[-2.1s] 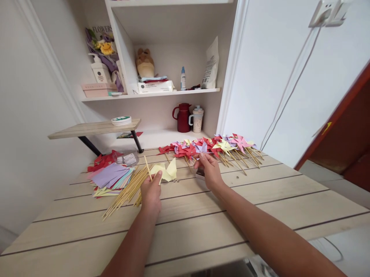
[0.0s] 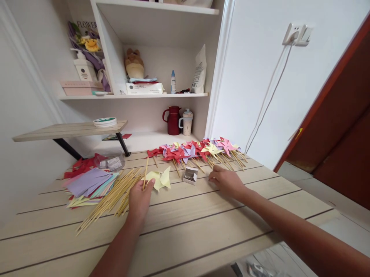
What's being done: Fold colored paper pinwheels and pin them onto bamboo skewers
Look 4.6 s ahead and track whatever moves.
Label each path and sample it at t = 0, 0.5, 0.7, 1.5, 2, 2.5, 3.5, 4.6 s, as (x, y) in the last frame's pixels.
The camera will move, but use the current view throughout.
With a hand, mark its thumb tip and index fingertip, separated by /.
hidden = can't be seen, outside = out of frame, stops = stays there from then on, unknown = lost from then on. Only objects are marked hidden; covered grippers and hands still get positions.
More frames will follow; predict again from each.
yellow paper pinwheel: (159, 179) (159, 181) (162, 181) (161, 175) (158, 179) (171, 169) (165, 178) outside
bamboo skewer: (145, 175) (144, 175) (146, 175) (142, 171) (143, 170) hidden hidden (148, 185)
left hand: (156, 179)/(153, 185) (155, 180)/(154, 186) (157, 180)/(156, 185) (145, 173)/(150, 188) (143, 173)/(154, 180) (152, 187)/(149, 174) (152, 181)/(157, 180) (0, 198)/outside
right hand: (214, 178)/(212, 182) (184, 192)/(182, 196) (182, 178)/(176, 179) (163, 175)/(164, 176) (165, 176)/(165, 176) (175, 166)/(175, 166) (172, 174)/(169, 172) (170, 168)/(169, 166)

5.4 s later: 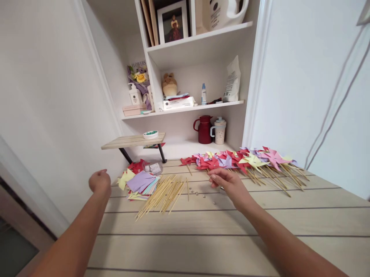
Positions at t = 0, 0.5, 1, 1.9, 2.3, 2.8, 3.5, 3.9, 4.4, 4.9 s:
purple paper square: (140, 182) (140, 182) (140, 182) (146, 176) (147, 178) (145, 179) (144, 179) (146, 179) (145, 179) (200, 173)
right hand: (210, 175)/(209, 175) (210, 175)/(209, 176) (206, 180)/(205, 183) (202, 185)/(203, 189) (201, 188)/(202, 192) (200, 192)/(201, 195) (199, 195)/(200, 197) (199, 197)/(200, 200) (198, 196)/(199, 199) (208, 172)/(203, 168)

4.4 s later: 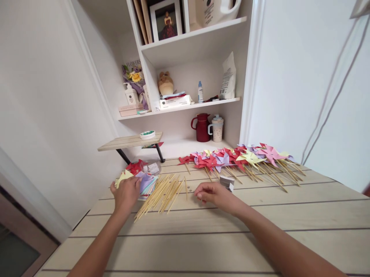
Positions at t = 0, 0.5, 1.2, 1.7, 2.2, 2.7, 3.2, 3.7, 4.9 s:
purple paper square: (142, 181) (189, 176) (205, 178) (202, 189) (200, 186) (201, 187) (173, 175) (179, 176) (193, 179)
left hand: (139, 180)/(142, 183) (185, 171)/(187, 175) (191, 178)/(196, 177) (200, 187)/(201, 181) (202, 189)/(202, 183) (200, 186)/(201, 182) (168, 176)/(169, 172) (174, 177)/(176, 174) (191, 181)/(195, 182)
right hand: (196, 196)/(197, 198) (206, 172)/(201, 168) (210, 171)/(211, 172) (204, 178)/(206, 180) (204, 179)/(204, 171) (205, 178)/(204, 171) (209, 175)/(208, 167) (200, 189)/(194, 179) (198, 187)/(200, 184)

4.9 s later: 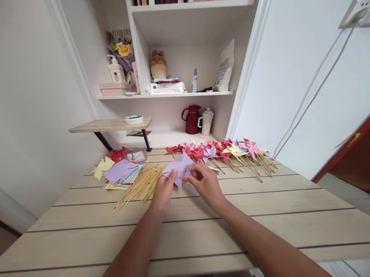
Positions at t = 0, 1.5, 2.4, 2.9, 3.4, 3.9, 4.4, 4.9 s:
purple paper square: (179, 168) (177, 167) (188, 175) (187, 170) (185, 170) (185, 171) (187, 173) (185, 175)
left hand: (178, 169)/(181, 171) (184, 175)/(180, 168) (181, 176)/(174, 158) (185, 175)/(181, 172) (182, 173)/(181, 177) (183, 174)/(181, 180) (178, 169)/(183, 171) (186, 175)/(185, 175)

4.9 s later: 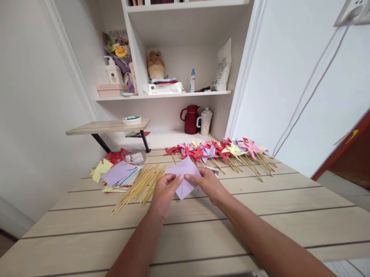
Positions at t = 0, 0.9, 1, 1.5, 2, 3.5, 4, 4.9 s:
purple paper square: (184, 176) (167, 170) (168, 170) (172, 169) (177, 169) (186, 179) (189, 176) (181, 175)
left hand: (186, 176)/(185, 176) (167, 170)/(166, 170) (168, 170)/(167, 171) (175, 171)/(173, 174) (180, 174)/(178, 175) (179, 179)/(186, 178) (184, 175)/(164, 157) (180, 175)/(178, 177)
right hand: (185, 176)/(185, 177) (180, 187)/(174, 175) (181, 186)/(174, 180) (180, 179)/(181, 183) (181, 178)/(185, 183) (186, 177)/(182, 174) stops

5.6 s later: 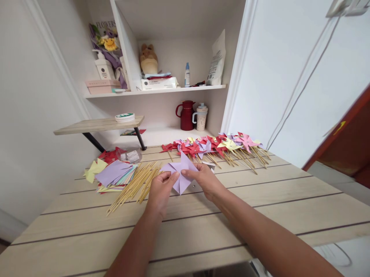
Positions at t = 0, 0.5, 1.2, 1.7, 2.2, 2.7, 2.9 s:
purple paper square: (180, 172) (174, 170) (168, 166) (173, 167) (174, 167) (174, 169) (182, 173)
left hand: (180, 173)/(180, 174) (173, 170)/(171, 173) (167, 167)/(166, 171) (173, 169)/(172, 173) (175, 170)/(174, 173) (172, 170)/(172, 175) (176, 173)/(178, 176)
right hand: (181, 172)/(182, 173) (183, 168)/(183, 163) (175, 178)/(176, 180) (179, 172)/(184, 179) (179, 173)/(185, 180) (186, 166)/(183, 157) (180, 173)/(181, 156)

